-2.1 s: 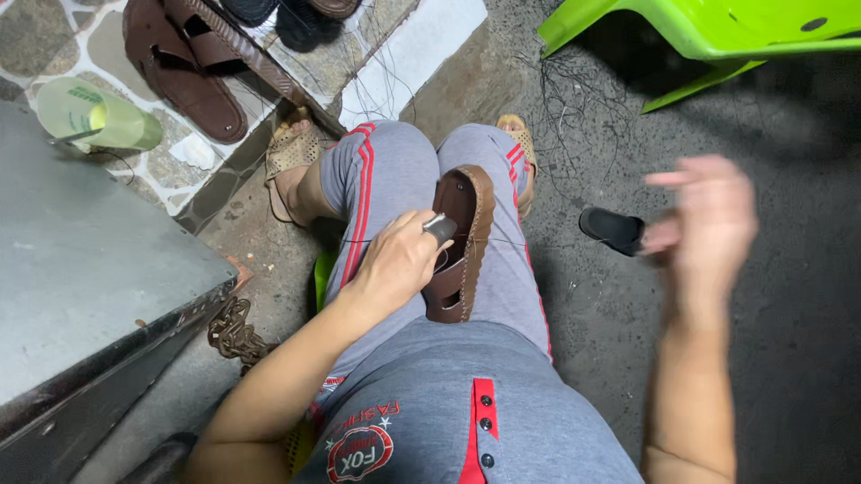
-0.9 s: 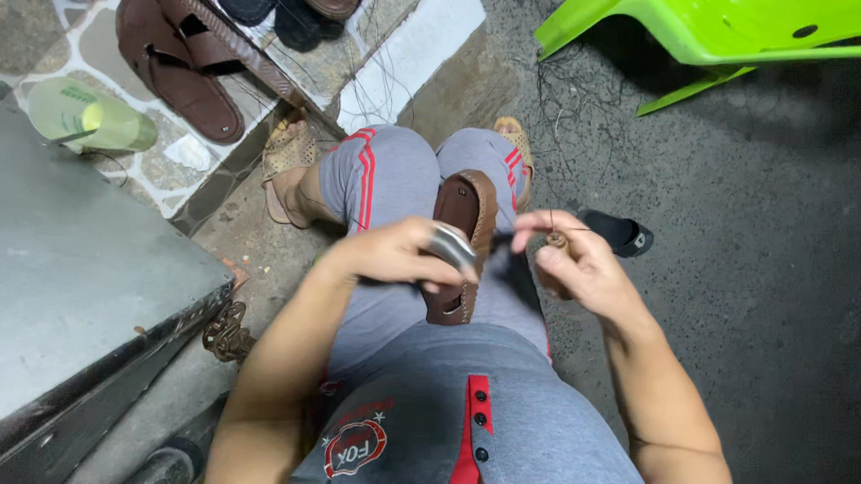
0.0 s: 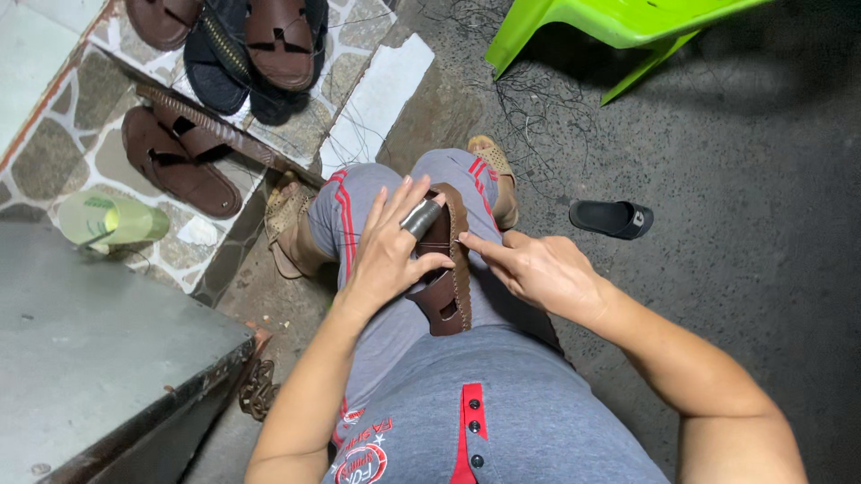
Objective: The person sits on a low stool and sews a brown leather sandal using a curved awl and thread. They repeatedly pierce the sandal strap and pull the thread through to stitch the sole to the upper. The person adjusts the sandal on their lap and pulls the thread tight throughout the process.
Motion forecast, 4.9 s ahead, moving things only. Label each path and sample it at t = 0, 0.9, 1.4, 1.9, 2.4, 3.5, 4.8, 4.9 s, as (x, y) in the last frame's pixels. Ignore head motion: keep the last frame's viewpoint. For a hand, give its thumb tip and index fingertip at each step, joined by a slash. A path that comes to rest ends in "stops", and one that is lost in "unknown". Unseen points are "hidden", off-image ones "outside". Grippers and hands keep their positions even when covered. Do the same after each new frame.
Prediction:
wooden-handled awl: (487, 250) (481, 248) (481, 245) (527, 258) (483, 276) hidden hidden hidden
black sewing thread: (433, 245) (347, 235) (353, 252) (353, 249) (360, 256) (487, 243) (421, 239) (393, 238)
left hand: (456, 266)/(444, 196) (439, 257)/(430, 249) (431, 242)/(437, 234) (431, 232)/(435, 223) (457, 256)/(448, 259) (444, 254)/(424, 264) (232, 207)/(258, 222) (250, 223)/(258, 237)
right hand: (491, 260)/(464, 240) (477, 253)/(464, 242) (485, 250)/(465, 240) (536, 263)/(506, 244) (467, 278)/(461, 271) (551, 203)/(559, 170) (524, 239)/(502, 211) (513, 252)/(489, 225)

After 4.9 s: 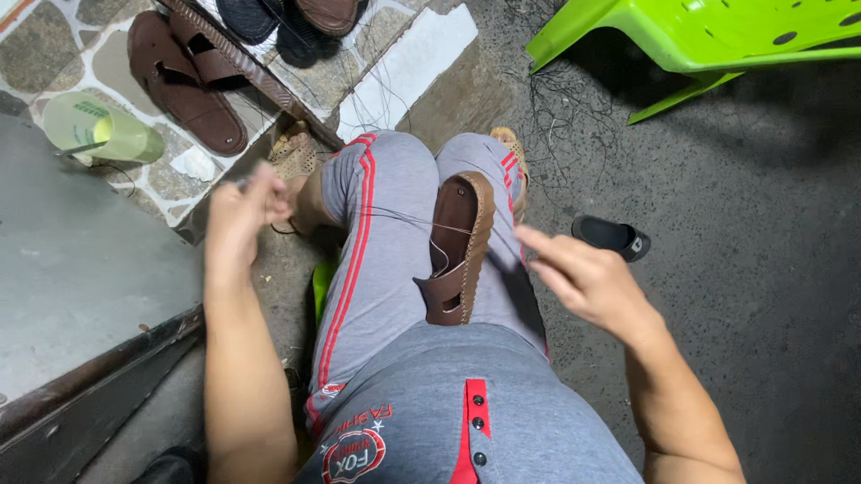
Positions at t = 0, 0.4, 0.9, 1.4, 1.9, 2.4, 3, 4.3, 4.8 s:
wooden-handled awl: hidden (507, 249) (511, 244) (515, 239) (501, 231) (500, 228) (500, 230) (491, 262) (807, 215)
black sewing thread: (404, 218) (365, 218) (365, 218) (365, 218) (368, 222) (363, 223) (366, 231) (457, 242) (516, 236)
left hand: (259, 171)/(264, 188) (456, 244)/(454, 183) (483, 255)/(479, 184) (495, 248)/(475, 198) (466, 241)/(448, 238) (458, 215)/(462, 218) (454, 231)/(454, 233) (455, 235)/(452, 250) (450, 228)/(449, 215)
right hand: (534, 261)/(515, 228) (516, 259)/(492, 234) (520, 256)/(495, 235) (529, 253)/(501, 230) (499, 237)/(485, 229) (506, 233)/(483, 223) (503, 242)/(478, 223) (494, 272)/(488, 256) (837, 173)/(822, 164)

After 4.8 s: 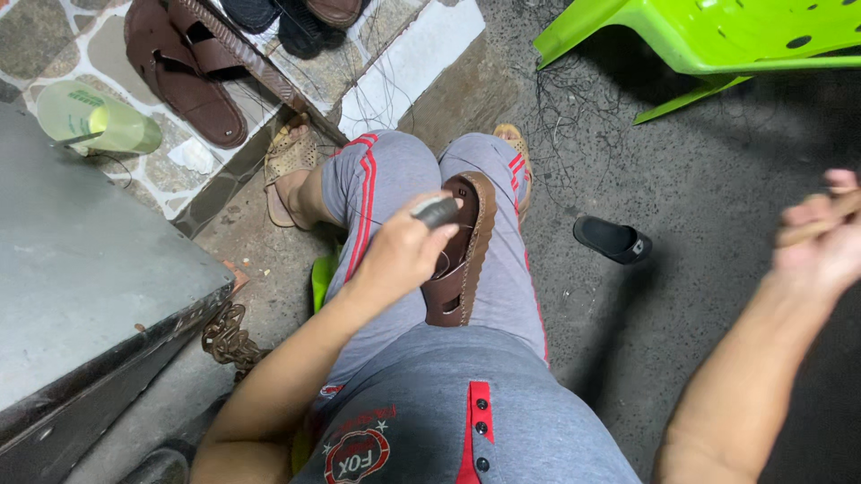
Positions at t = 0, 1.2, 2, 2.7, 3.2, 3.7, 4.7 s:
wooden-handled awl: (815, 226) (539, 240) (509, 243) (514, 234) (509, 234) (512, 235) (513, 265)
black sewing thread: (518, 239) (508, 232) (456, 225) (456, 225) (364, 219) (367, 223) hidden
left hand: (451, 230)/(451, 216) (488, 246)/(498, 236) (467, 243)/(469, 179) (491, 246)/(480, 178) (462, 251)/(454, 246) (465, 233)/(461, 234) (486, 239)/(472, 251)
right hand: (849, 184)/(834, 174) (502, 251)/(502, 247) (517, 259)/(493, 231) (522, 247)/(499, 226) (507, 240)/(496, 230) (522, 243)/(494, 226) (493, 262)/(494, 255)

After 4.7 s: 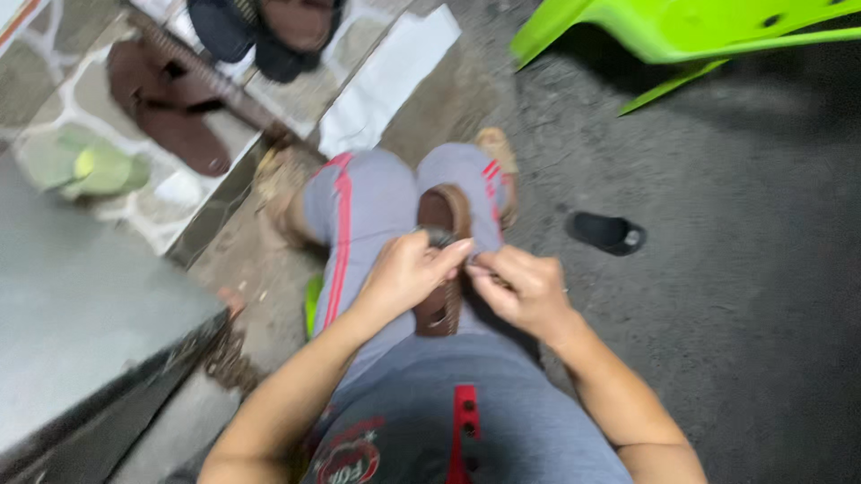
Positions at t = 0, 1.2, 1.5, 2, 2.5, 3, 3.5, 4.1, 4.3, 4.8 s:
brown leather sandal: (441, 262) (443, 269) (442, 269) (448, 263) (442, 265) (443, 261) (435, 275) (426, 277) (428, 277) (445, 271)
wooden-handled awl: (492, 273) (760, 160) (832, 130) (509, 238) (503, 233) (504, 224) (466, 231) (472, 265) (482, 252) (491, 255)
black sewing thread: hidden (357, 239) (353, 242) (483, 222) (470, 225) (399, 214) hidden hidden hidden hidden
left hand: (464, 250)/(453, 262) (431, 247)/(427, 264) (425, 252)/(426, 258) (437, 224)/(451, 235) (440, 243)/(439, 242) (319, 204)/(292, 222) (449, 302)/(404, 291) (448, 309)/(429, 307) (451, 306)/(434, 315) (433, 282)/(428, 271)
right hand: (472, 272)/(473, 265) (501, 256)/(487, 252) (813, 142)/(807, 123) (480, 248)/(487, 214) (479, 241)/(481, 234) (475, 233)/(478, 225) (449, 238)/(450, 192) (457, 262)/(460, 223) (463, 252)/(458, 211) (453, 239)/(459, 201)

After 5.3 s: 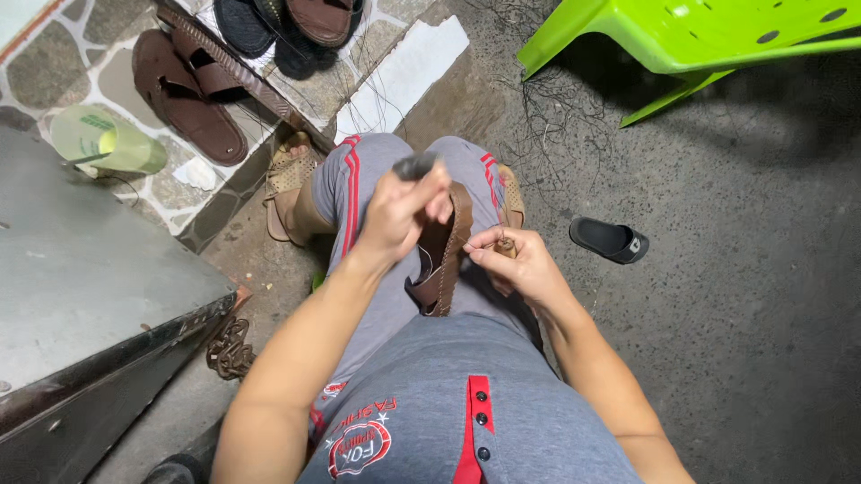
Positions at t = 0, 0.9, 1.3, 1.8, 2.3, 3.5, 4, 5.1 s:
wooden-handled awl: (504, 247) (582, 259) (543, 252) (491, 249) (501, 243) (493, 236) (498, 238) (516, 259)
black sewing thread: (474, 226) (426, 224) (411, 218) (443, 232) (443, 232) (357, 235) (359, 236) (387, 222)
left hand: (445, 170)/(441, 197) (273, 149)/(300, 147) (213, 135)/(216, 132) (460, 255)/(454, 187) (475, 254)/(463, 195) (452, 244)/(441, 245) (450, 225)/(448, 231) (444, 256)/(443, 249)
right hand: (471, 256)/(470, 246) (582, 232)/(565, 207) (543, 251)/(524, 213) (496, 267)/(477, 236) (508, 263)/(484, 232) (495, 245)/(475, 229) (501, 245)/(479, 231) (485, 264)/(490, 251)

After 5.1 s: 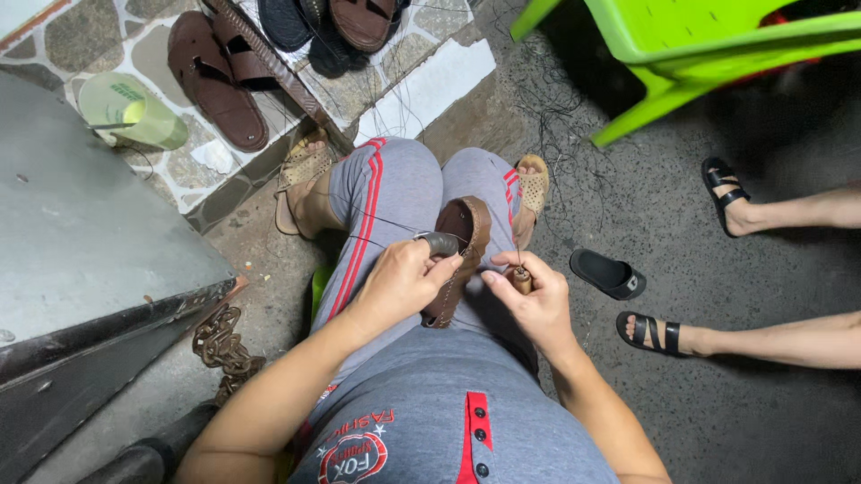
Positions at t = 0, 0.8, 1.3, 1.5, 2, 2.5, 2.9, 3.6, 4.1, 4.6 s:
wooden-handled awl: (519, 277) (503, 282) (511, 274) (514, 271) (521, 264) (521, 262) (528, 264) (509, 262) (513, 256) (507, 255)
black sewing thread: (397, 225) (383, 222) (452, 241) (497, 255) (500, 223) (491, 206) (439, 238) (460, 247) (410, 235) (361, 224)
left hand: (450, 265)/(448, 259) (457, 255)/(457, 261) (437, 247)/(437, 251) (444, 244)/(455, 231) (450, 202)/(455, 205) (476, 132)/(484, 136) (332, 175)/(341, 172) (486, 227)/(465, 217) (501, 228)/(472, 209) (447, 260)/(442, 261)
right hand: (487, 278)/(494, 266) (491, 291)/(485, 272) (758, 246)/(750, 227) (681, 253)/(680, 242) (492, 263)/(494, 260) (486, 265)/(487, 262) (525, 272)/(516, 232) (519, 280)/(492, 249) (512, 269)/(495, 246) (503, 267)/(491, 244)

